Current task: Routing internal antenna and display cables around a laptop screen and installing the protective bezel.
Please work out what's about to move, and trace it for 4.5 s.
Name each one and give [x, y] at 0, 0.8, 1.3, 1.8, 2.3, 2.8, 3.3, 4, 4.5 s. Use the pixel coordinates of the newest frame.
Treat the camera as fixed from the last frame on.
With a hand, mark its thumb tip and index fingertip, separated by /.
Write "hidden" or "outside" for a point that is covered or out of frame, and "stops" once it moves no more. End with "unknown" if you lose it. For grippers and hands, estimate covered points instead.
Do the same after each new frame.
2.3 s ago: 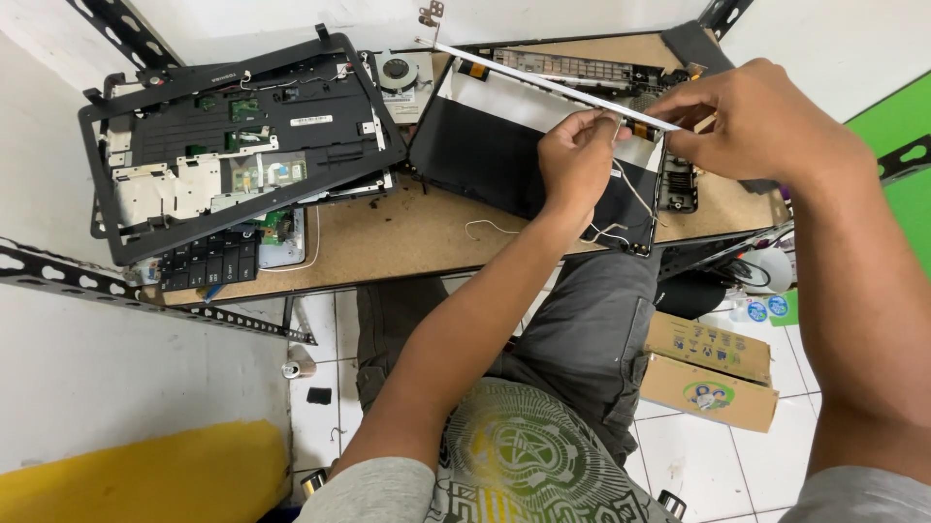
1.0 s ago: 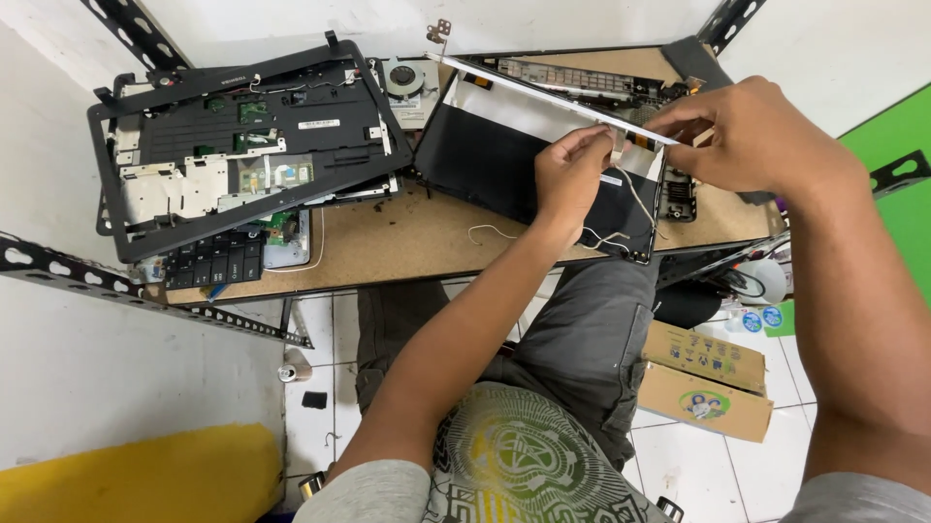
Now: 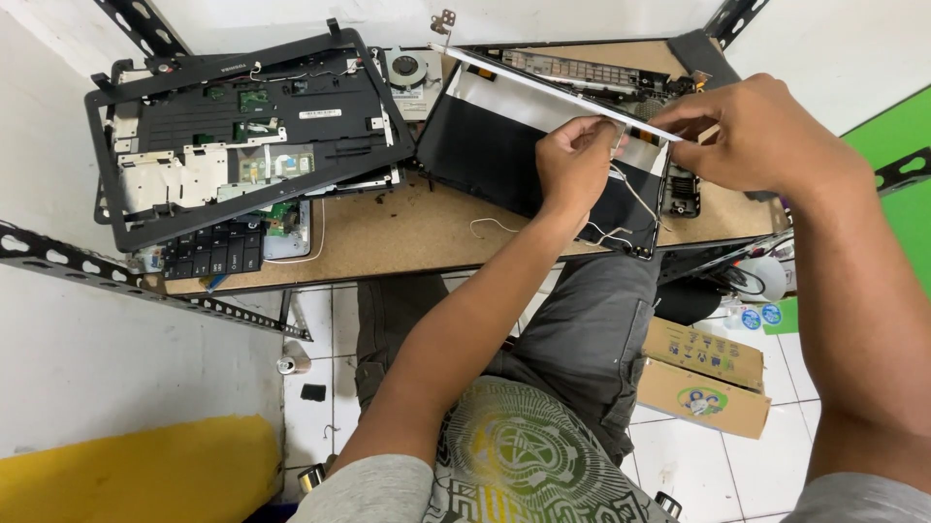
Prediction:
laptop LCD panel with hinges: [557, 94] [556, 95] [555, 94] [555, 95] [554, 94] [559, 91] [561, 85] [581, 33] [612, 28]
grey display cable: [639, 199] [639, 199] [638, 198] [638, 197] [638, 195] [638, 195] [640, 175] [659, 104] [659, 91]
left hand: [615, 127]/[621, 126] [607, 130]/[619, 133] [607, 131]/[616, 136] [604, 131]/[612, 138] [606, 130]/[607, 148] [593, 136]/[610, 141] [620, 121]/[620, 115] [648, 35]/[622, 25] [644, 24]/[649, 6]
right hand: [682, 145]/[655, 126] [676, 150]/[651, 128] [675, 149]/[650, 127] [682, 151]/[651, 132] [684, 152]/[650, 130] [690, 147]/[653, 129] [692, 133]/[654, 120] [747, 46]/[690, 45] [662, 54]/[669, 12]

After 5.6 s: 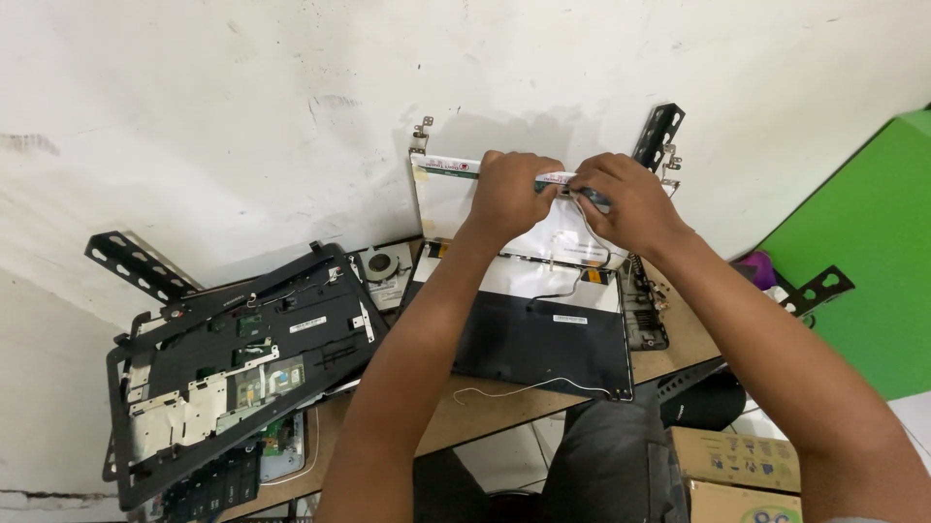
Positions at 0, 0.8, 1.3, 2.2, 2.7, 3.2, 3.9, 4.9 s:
grey display cable: [594, 237] [592, 239] [589, 243] stops

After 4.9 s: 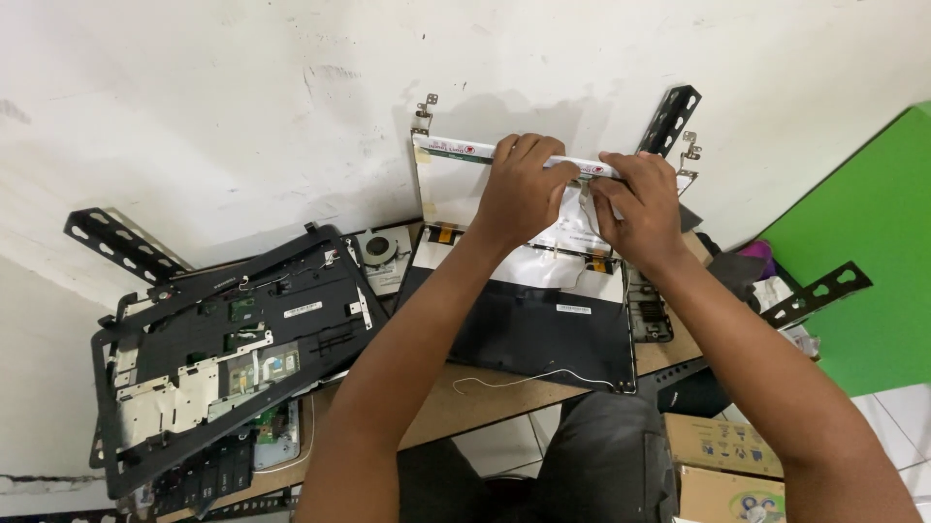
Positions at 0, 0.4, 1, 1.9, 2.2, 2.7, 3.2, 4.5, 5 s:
laptop LCD panel with hinges: [537, 196] [538, 197] [536, 198] [537, 199] [535, 199] [535, 201] [534, 201] [533, 279] [530, 285]
grey display cable: [594, 235] [595, 236] [592, 239] [592, 251] [593, 251] [599, 237] [600, 239] [600, 356] [600, 356]
left hand: [569, 175]/[572, 176] [568, 179]/[574, 178] [566, 176]/[577, 177] [569, 178]/[577, 177] [567, 179]/[576, 177] [567, 178]/[568, 168] [572, 184]/[575, 163] [555, 299]/[560, 300] [553, 313]/[550, 317]
right hand: [592, 185]/[594, 185] [594, 184]/[593, 184] [596, 186]/[589, 183] [595, 184]/[589, 183] [594, 185]/[588, 185] [600, 187]/[598, 161] [594, 192]/[592, 165] [649, 368]/[638, 345] [657, 379]/[615, 359]

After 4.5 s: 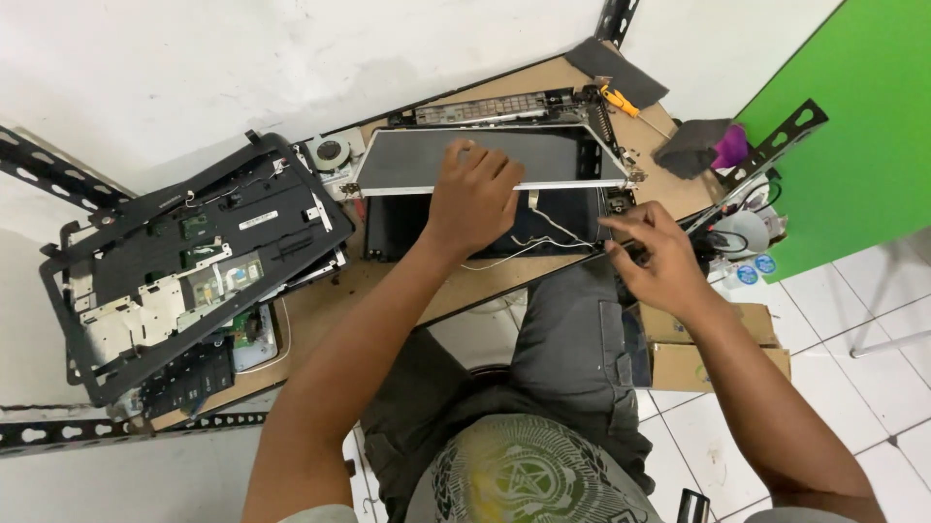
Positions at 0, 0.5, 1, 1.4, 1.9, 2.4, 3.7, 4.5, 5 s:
grey display cable: [561, 228] [561, 228] [563, 236] [563, 239] [567, 239] [578, 246] [586, 248] [579, 259] [586, 265]
left hand: [514, 177]/[518, 178] [514, 194]/[511, 198] [513, 198]/[509, 205] [515, 206]/[514, 205] [517, 203]/[514, 206] [517, 203]/[512, 206] [513, 220]/[514, 213] [514, 223]/[523, 210] [516, 219]/[525, 210]
right hand: [610, 237]/[599, 216] [618, 248]/[577, 234] [611, 246]/[591, 239] [592, 262]/[584, 246] [577, 256]/[589, 251] [586, 254]/[592, 238] [603, 245]/[595, 233] [583, 261]/[584, 259] [589, 253]/[599, 253]

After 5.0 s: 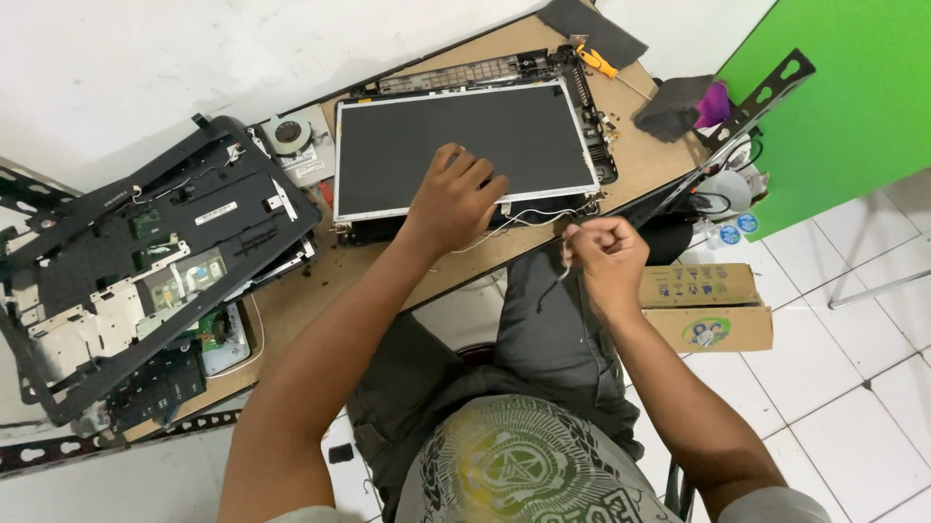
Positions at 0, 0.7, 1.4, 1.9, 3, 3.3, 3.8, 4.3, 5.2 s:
grey display cable: [569, 240] [563, 229] [561, 219] [578, 193] [579, 211] [578, 214] [578, 230] stops
thin white antenna wire: [505, 225] [505, 225] [505, 225] [509, 228] [524, 242] [522, 240] [522, 242] [523, 242] hidden
left hand: [493, 195]/[502, 185] [490, 199]/[500, 187] [495, 179]/[493, 176] [496, 174]/[493, 173] [495, 189]/[494, 188] [493, 193]/[494, 192] [483, 209]/[505, 180] [481, 218]/[500, 192] [568, 242]/[574, 215]
right hand: [571, 226]/[582, 226] [558, 231]/[587, 210] [565, 231]/[558, 202] [591, 194]/[598, 185] [583, 204]/[598, 203] [582, 218]/[593, 213] [580, 233]/[591, 228] [586, 227]/[599, 225] [592, 225]/[605, 209]

